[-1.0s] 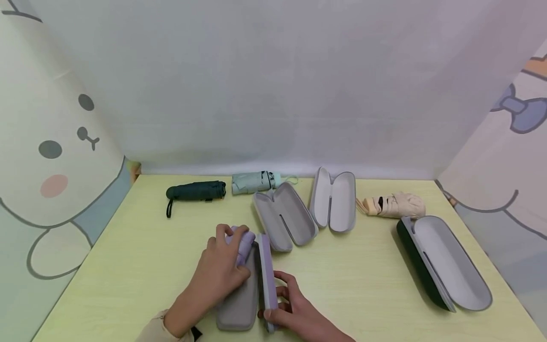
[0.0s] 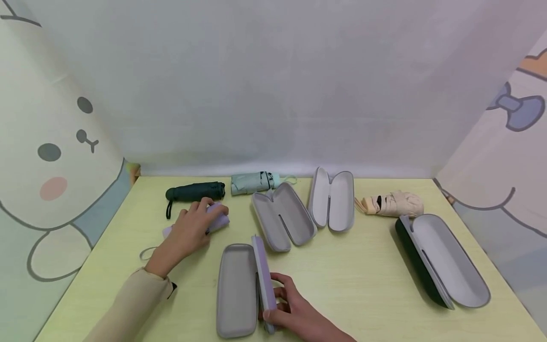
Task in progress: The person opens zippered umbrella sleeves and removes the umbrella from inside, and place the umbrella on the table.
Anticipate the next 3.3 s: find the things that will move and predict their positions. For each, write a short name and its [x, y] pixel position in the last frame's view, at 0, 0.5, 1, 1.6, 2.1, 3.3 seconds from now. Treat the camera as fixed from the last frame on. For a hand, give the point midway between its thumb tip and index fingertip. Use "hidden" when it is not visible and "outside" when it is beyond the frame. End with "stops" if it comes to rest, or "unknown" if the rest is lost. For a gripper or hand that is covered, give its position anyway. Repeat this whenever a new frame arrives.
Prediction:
lavender umbrella case with grey lining: [248, 288] [248, 289] [258, 289] [337, 267] [384, 273] hidden
right hand: [266, 295] [267, 296] [284, 293] [369, 279] [416, 288] unknown

